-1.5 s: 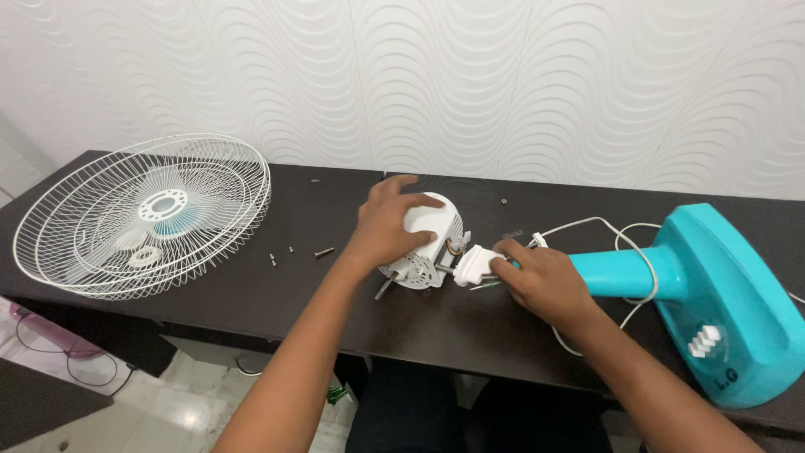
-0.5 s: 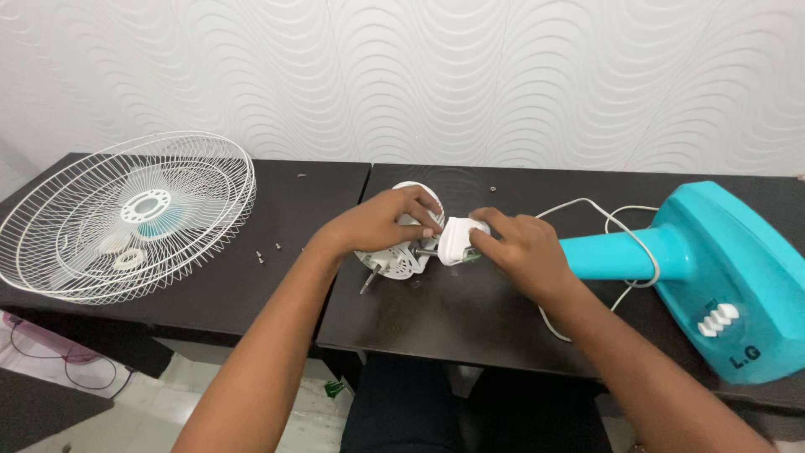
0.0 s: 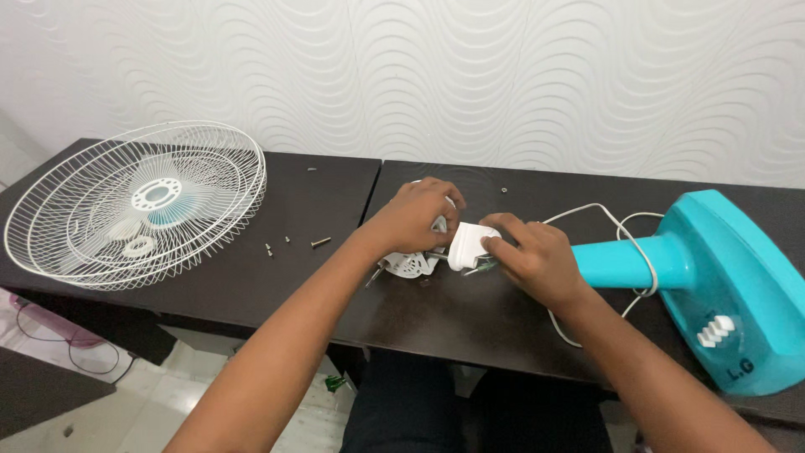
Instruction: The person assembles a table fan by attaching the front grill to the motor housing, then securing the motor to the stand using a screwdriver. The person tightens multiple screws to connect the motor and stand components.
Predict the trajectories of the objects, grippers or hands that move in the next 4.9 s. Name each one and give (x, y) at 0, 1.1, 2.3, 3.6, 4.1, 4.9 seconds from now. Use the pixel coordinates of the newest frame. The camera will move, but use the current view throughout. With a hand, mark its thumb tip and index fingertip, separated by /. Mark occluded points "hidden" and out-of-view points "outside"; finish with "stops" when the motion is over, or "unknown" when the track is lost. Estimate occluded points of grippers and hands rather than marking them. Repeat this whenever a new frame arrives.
white fan motor housing: (416, 237) (406, 222) (402, 227) (389, 231) (409, 203) (405, 207)
green-handled screwdriver: (485, 266) (455, 229) (463, 226) (478, 229) (484, 227) (496, 209)
left hand: (450, 244)/(447, 236) (418, 228)/(406, 176) (410, 198)/(393, 218) (388, 232)/(381, 203) (408, 185)/(396, 174) (400, 201)/(388, 156)
right hand: (497, 251)/(489, 240) (436, 257)/(452, 253) (431, 244)/(434, 233) (448, 246)/(443, 224) (451, 237)/(449, 229) (456, 227)/(459, 207)

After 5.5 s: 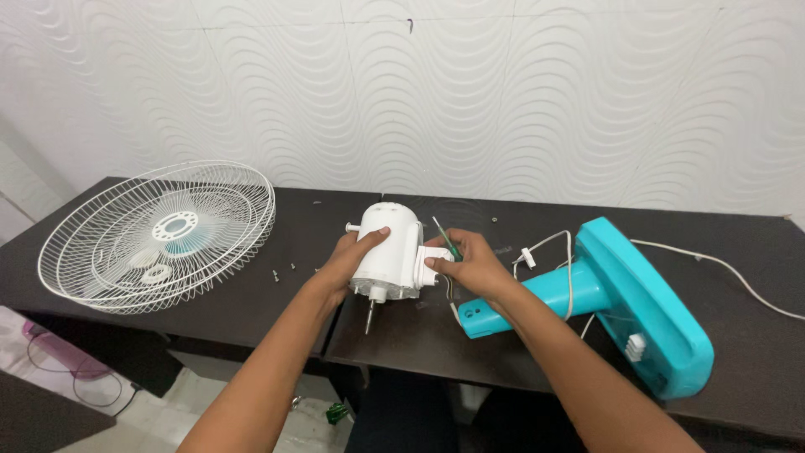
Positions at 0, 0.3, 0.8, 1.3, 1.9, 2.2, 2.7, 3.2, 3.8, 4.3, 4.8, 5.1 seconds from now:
turquoise fan stand with cord: (604, 293) (604, 293) (604, 293) (596, 286) (591, 255) (582, 253) (576, 249) (568, 250) (566, 250) (570, 247) (567, 250) (558, 254)
green-handled screwdriver: (450, 244) (446, 241) (438, 239) (483, 268) (482, 239) (472, 239) (468, 234) (461, 239) (459, 248) (468, 238) (463, 244) (451, 251)
left hand: (385, 230)/(388, 237) (381, 235)/(379, 255) (421, 287)/(415, 231) (419, 287)/(417, 247) (418, 287)/(416, 246) (418, 287)/(415, 244) (419, 287)/(416, 245) (417, 284)/(411, 240) (417, 284)/(411, 242) (415, 288)/(412, 241) (418, 291)/(415, 246) (420, 290)/(417, 250)
right hand: (426, 261)/(426, 250) (423, 263)/(422, 252) (417, 259)/(418, 249) (491, 334)/(477, 263) (486, 285)/(487, 243) (478, 285)/(477, 242) (473, 279)/(475, 237) (463, 282)/(463, 236) (460, 279)/(459, 228) (462, 274)/(465, 227) (462, 280)/(456, 234) (453, 283)/(446, 235)

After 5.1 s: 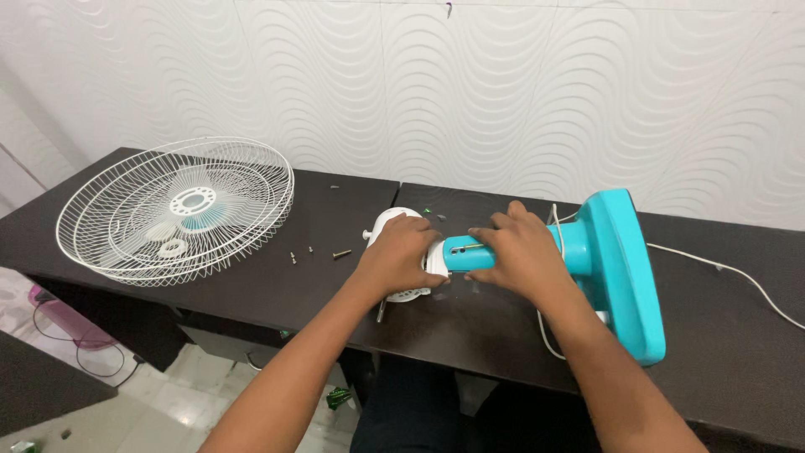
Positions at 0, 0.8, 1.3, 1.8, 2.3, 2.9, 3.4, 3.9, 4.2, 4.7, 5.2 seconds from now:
turquoise fan stand with cord: (591, 257) (586, 246) (589, 245) (583, 239) (588, 250) (597, 270) (590, 273) (588, 256) (588, 254) (582, 236) (578, 233)
green-handled screwdriver: (475, 247) (474, 241) (471, 223) (328, 247) (326, 260) (322, 258) (504, 218) (495, 236) (478, 229) (453, 217) (511, 288)
long metal bolt: (341, 254) (341, 254) (341, 254) (341, 254) hidden hidden (472, 219) (490, 236) (458, 243) (454, 218) hidden
left hand: (441, 284)/(440, 243) (438, 280)/(436, 240) (441, 283)/(445, 232) (455, 255)/(452, 229) (453, 258)/(452, 225) (455, 260)/(454, 227) (440, 276)/(447, 234) (437, 284)/(449, 240) (437, 283)/(440, 229) (438, 280)/(430, 242) (438, 277)/(437, 236)
right hand: (475, 280)/(471, 231) (476, 274)/(469, 226) (450, 240)/(461, 200) (352, 262)/(345, 244) (357, 257)/(345, 251) (342, 253)/(335, 248) (486, 209)/(489, 209) (499, 233)/(502, 226) (463, 247)/(471, 232) (454, 219)/(466, 221) (496, 263)/(478, 276)

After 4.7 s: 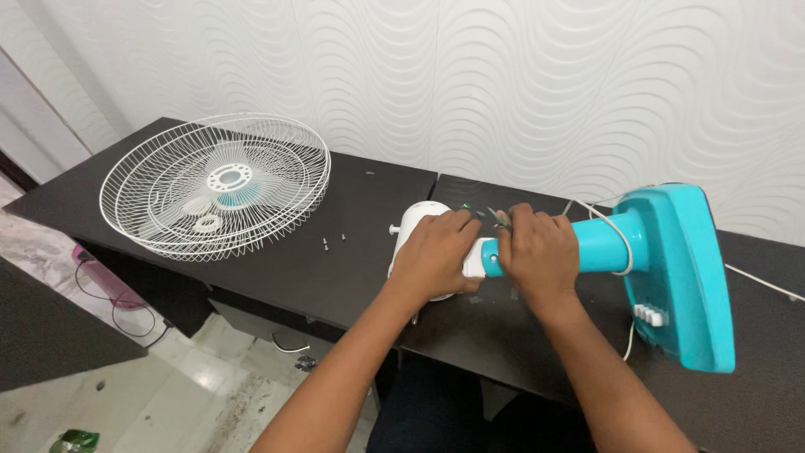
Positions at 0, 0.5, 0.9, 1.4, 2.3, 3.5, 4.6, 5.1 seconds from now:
green-handled screwdriver: (498, 218) (554, 298) (547, 272) (546, 270) (547, 268) (547, 243) (513, 241) (525, 247)
long metal bolt: (502, 219) hidden hidden hidden hidden (512, 234) (490, 241) (491, 245)
left hand: (475, 282)/(472, 241) (476, 278)/(478, 235) (477, 281)/(475, 241) (482, 286)/(493, 230) (484, 281)/(493, 222) (483, 279)/(496, 223) (481, 278)/(471, 242) (482, 279)/(486, 219)
right hand: (500, 219)/(513, 223) (542, 270)/(520, 282) (527, 241)/(522, 262) (526, 242)/(521, 264) (526, 240)/(520, 259) (510, 239)/(509, 225) (492, 245)/(490, 224) (503, 239)/(510, 224)

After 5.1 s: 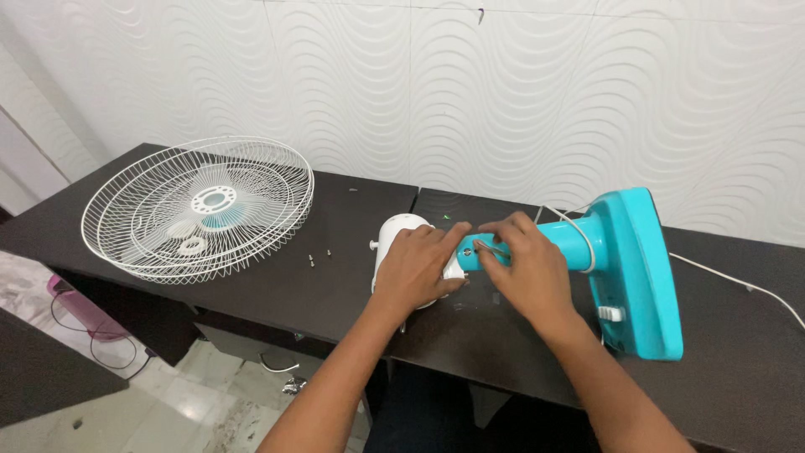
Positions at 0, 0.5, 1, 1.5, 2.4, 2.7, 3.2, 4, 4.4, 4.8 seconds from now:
white fan motor housing: (404, 258) (409, 255) (418, 252) (424, 250) (422, 250) (417, 245) (429, 231) (431, 228) (438, 246) (442, 243)
turquoise fan stand with cord: (601, 252) (599, 247) (612, 254) (598, 250) (592, 243) (599, 236) (610, 219) (610, 214) (630, 237) (633, 235)
green-handled screwdriver: (499, 252) (541, 320) (552, 281) hidden hidden (536, 155) (574, 253) (556, 255) (546, 283) (547, 284)
small metal nut: hidden hidden (533, 203) (533, 203) hidden hidden hidden hidden (545, 259) (549, 256)
left hand: (461, 285)/(462, 227) (467, 282)/(467, 249) (466, 304)/(475, 278) (468, 312)/(483, 286) (471, 313)/(484, 284) (469, 290)/(478, 261) (483, 255)/(484, 229) (484, 254)/(488, 227) (497, 263)/(499, 239) (501, 266)/(500, 236)
right hand: (478, 245)/(484, 230) (519, 318)/(524, 316) (523, 271)/(526, 263) (537, 204)/(531, 200) (534, 208)/(529, 202) (516, 161)/(524, 171) (565, 250)/(567, 243) (552, 259)/(555, 257) (536, 259)/(526, 257) (543, 253)/(530, 255)

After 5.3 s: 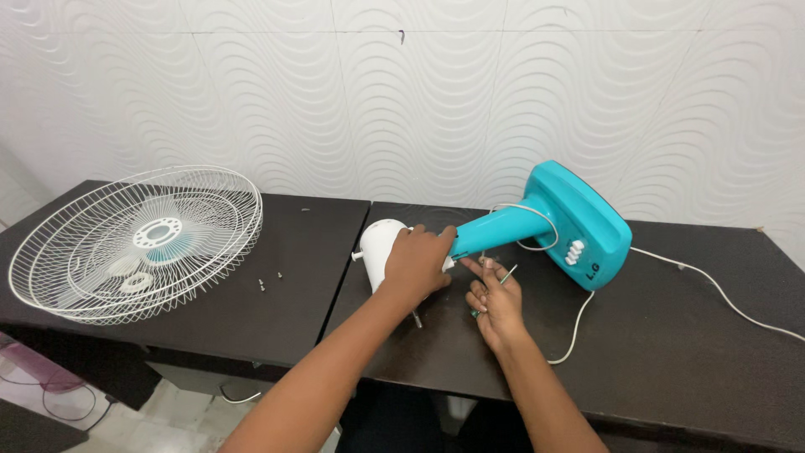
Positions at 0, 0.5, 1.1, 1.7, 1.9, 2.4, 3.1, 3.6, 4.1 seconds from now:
turquoise fan stand with cord: (543, 220) (543, 219) (533, 208) (538, 209) (539, 210) (530, 206) (529, 208) (528, 200) (528, 208)
green-handled screwdriver: (497, 287) (500, 286) (473, 287) (474, 285) (475, 286) (472, 284) (467, 281) (465, 264) (463, 275)
small metal nut: (483, 259) (483, 262) (449, 262) (457, 260) (457, 260) (452, 259) hidden hidden hidden
left hand: (445, 281)/(448, 239) (448, 266)/(451, 234) (434, 261)/(440, 241) (439, 262)/(443, 240) (440, 264)/(443, 241) (438, 263)/(440, 239) (437, 271)/(437, 242) (434, 256)/(437, 231) (436, 265)/(437, 239)
right hand: (490, 259)/(480, 261) (487, 262)/(478, 264) (453, 265)/(452, 260) (455, 263)/(457, 259) (456, 260)/(457, 258) (451, 259)/(451, 257) (449, 261)/(451, 262) (450, 251)/(452, 250) (449, 259)/(451, 258)

